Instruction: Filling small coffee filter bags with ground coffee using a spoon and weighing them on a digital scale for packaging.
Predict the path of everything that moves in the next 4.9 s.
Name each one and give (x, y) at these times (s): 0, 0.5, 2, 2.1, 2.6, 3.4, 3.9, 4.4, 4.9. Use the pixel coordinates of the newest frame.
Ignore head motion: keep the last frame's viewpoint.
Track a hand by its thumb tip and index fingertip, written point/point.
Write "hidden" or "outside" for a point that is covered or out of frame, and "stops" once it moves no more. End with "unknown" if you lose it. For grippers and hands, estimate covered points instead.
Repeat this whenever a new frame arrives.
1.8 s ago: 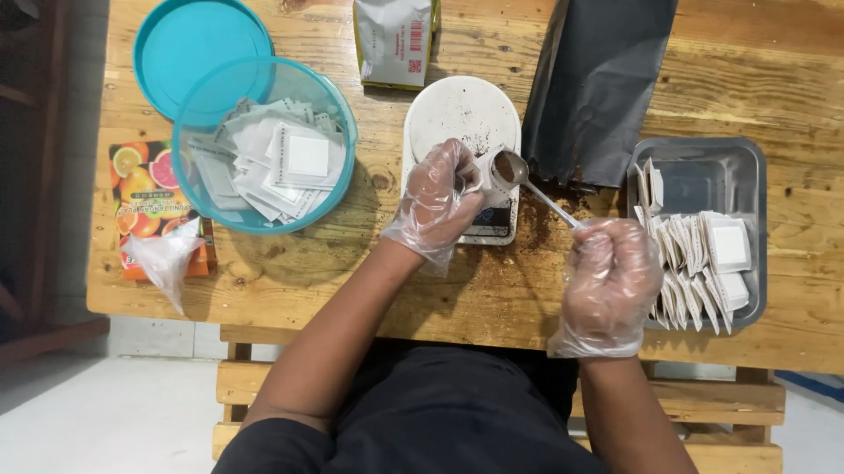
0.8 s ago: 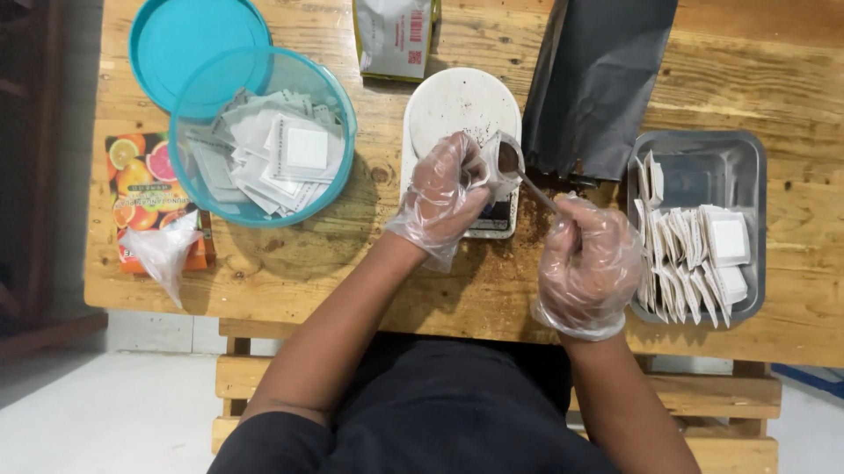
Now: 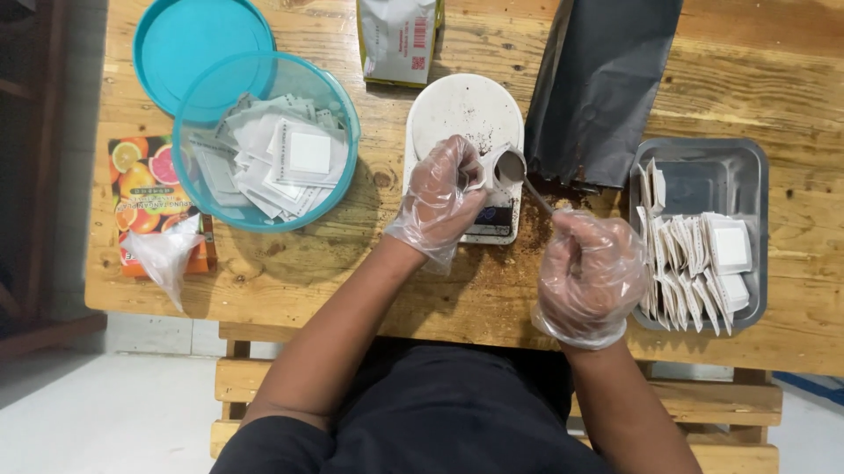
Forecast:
metal spoon: (542, 203) (534, 210) (572, 193) (536, 199) hidden hidden hidden hidden hidden
white filter bag with coffee: (501, 172) (503, 175) (504, 176) (505, 176) (518, 212) (486, 183) (461, 130) stops
left hand: (475, 183)/(477, 177) (477, 181)/(480, 169) (489, 176)/(473, 178) (487, 187)/(480, 185) (504, 202)/(511, 189) (469, 181)/(475, 180) (451, 122)/(450, 124) (429, 132)/(426, 113) (425, 151)/(421, 138)
right hand: (578, 225)/(555, 216) (564, 230)/(540, 221) (579, 220)/(583, 203) (544, 231)/(545, 207) (500, 219)/(524, 174) (491, 187)/(505, 178) (470, 143)/(476, 143) (500, 136)/(498, 130) (509, 154)/(511, 147)

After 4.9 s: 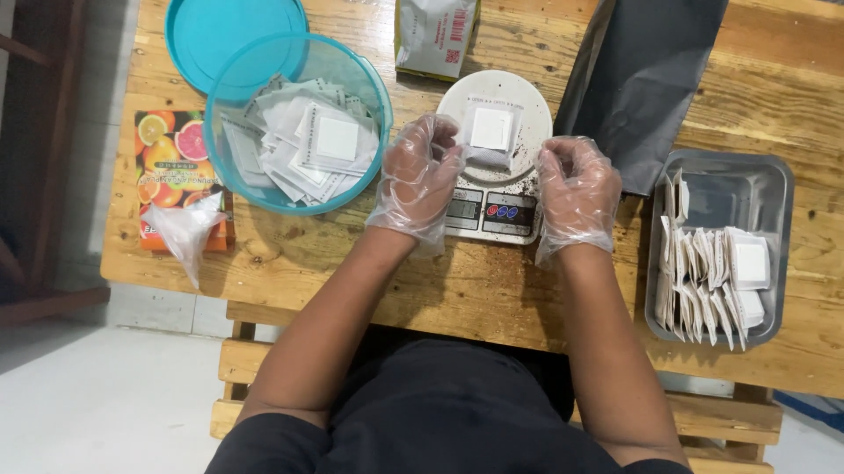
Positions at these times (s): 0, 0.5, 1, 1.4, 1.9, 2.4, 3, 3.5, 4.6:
white filter bag with coffee: (492, 130) (491, 128) (500, 125) (524, 167) (562, 196) (554, 185) (571, 187) stops
left hand: (460, 146)/(457, 132) (463, 146)/(460, 118) (476, 144)/(485, 121) (519, 183)/(534, 141) (537, 198)/(553, 177) (524, 192)/(537, 174) (541, 192)/(551, 173) (559, 191)/(566, 175) (548, 196)/(560, 175)
right hand: (544, 155)/(546, 147) (503, 142)/(519, 137) (495, 146)/(519, 131) (516, 187)/(537, 158) (559, 216)/(581, 186) (551, 202)/(567, 212) (567, 198)/(579, 201) (587, 205)/(593, 197) (583, 206)/(588, 209)

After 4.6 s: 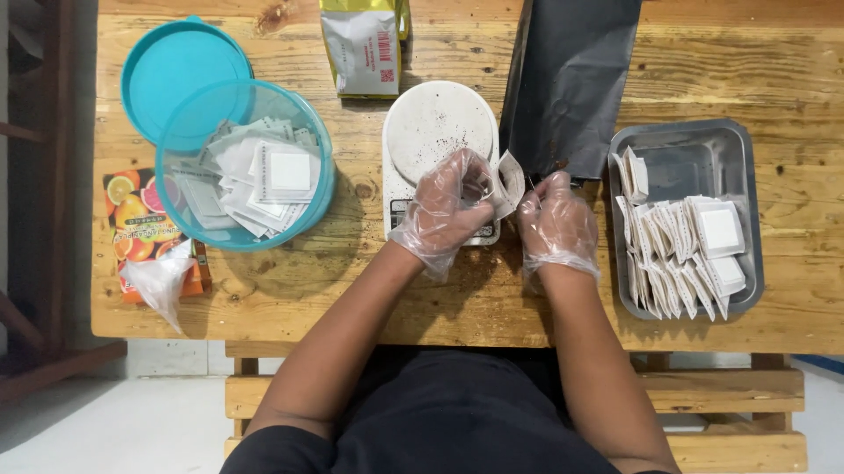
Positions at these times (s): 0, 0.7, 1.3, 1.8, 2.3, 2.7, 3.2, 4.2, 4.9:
metal spoon: hidden (572, 191) (598, 218) (559, 229) (538, 219) (569, 213) (613, 218) (531, 187) hidden
left hand: (484, 196)/(491, 175) (487, 199)/(490, 188) (490, 195)/(491, 182) (496, 203)/(494, 185) (494, 200)/(490, 183) (494, 197)/(487, 180) (503, 196)/(476, 182) (509, 188)/(487, 170) (499, 197)/(520, 177)
right hand: (533, 199)/(538, 201) (559, 185)/(556, 175) (636, 232)/(627, 218) (568, 266)/(570, 263) (553, 234)/(541, 220) (598, 226)/(587, 211) (663, 226)/(644, 232) (530, 201)/(540, 180) (502, 202)/(526, 177)

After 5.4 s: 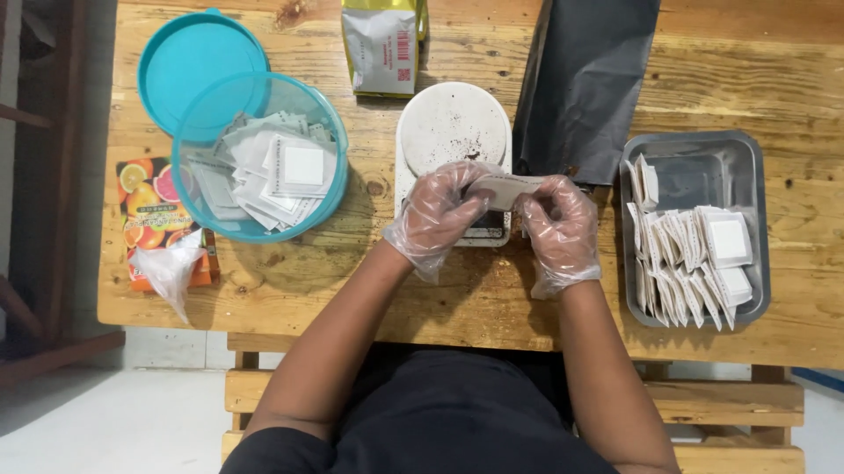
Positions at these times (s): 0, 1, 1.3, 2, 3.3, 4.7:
white filter bag with coffee: (505, 191) (449, 139) (448, 140) (448, 140) (469, 149) (729, 172)
left hand: (483, 191)/(499, 185) (433, 134)/(429, 132) (430, 148)/(420, 142) (423, 158)/(415, 152) (445, 142)/(446, 137) (728, 154)/(736, 146)
right hand: (524, 197)/(528, 195) (477, 142)/(476, 137) (492, 154)/(492, 148) (485, 162)/(484, 158) (480, 147)/(484, 140) (749, 177)/(763, 174)

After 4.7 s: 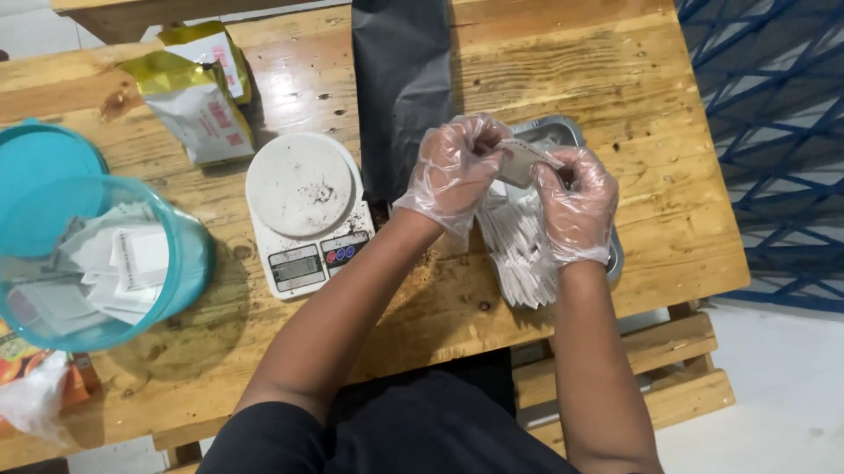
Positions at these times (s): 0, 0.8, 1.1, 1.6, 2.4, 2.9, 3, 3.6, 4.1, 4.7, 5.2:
white filter bag with coffee: (522, 163) (503, 178) (504, 178) (511, 175) (501, 179) stops
left hand: (507, 150)/(511, 142) (491, 158)/(483, 156) (485, 168)/(482, 168) (495, 174)/(497, 162) (350, 247)/(344, 235) (298, 224)/(286, 212) (291, 218)/(279, 204) (103, 261)/(97, 255) (88, 274)/(71, 271) (96, 283)/(109, 289) (70, 288)/(89, 292)
right hand: (540, 163)/(549, 158) (515, 181)/(515, 171) (513, 183)/(513, 169) (520, 179)/(525, 166) (368, 235)/(370, 217) (305, 219)/(304, 196) (301, 212)/(300, 189) (141, 256)/(123, 239) (81, 266)/(58, 254) (95, 265)/(123, 261) (114, 261)/(116, 242)

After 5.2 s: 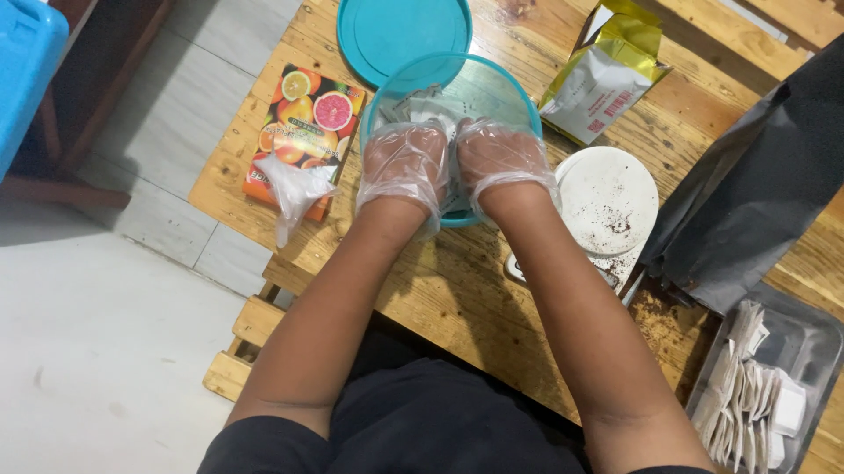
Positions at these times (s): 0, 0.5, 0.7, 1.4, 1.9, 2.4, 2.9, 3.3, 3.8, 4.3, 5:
empty white filter bag: (450, 137) (448, 132) (445, 129) (448, 122) (452, 125) (450, 123) (452, 124) (446, 122) (448, 118) (451, 118) (471, 105)
left hand: (437, 154)/(433, 163) (437, 150)/(433, 163) (440, 153)/(435, 160) (441, 138)/(431, 119) (438, 136)/(436, 118) (442, 131)/(439, 108) (441, 126)/(437, 98) (437, 131)/(428, 95) (441, 121)/(438, 101) (439, 119)/(440, 103) (453, 130)/(462, 89)
right hand: (473, 158)/(471, 138) (472, 161)/(469, 141) (468, 147)/(461, 141) (447, 150)/(461, 99) (451, 148)/(464, 103) (443, 146)/(466, 117) (453, 141)/(464, 116) (456, 142)/(460, 106) (450, 143)/(461, 103) (449, 148)/(465, 109) (473, 122)/(478, 84)

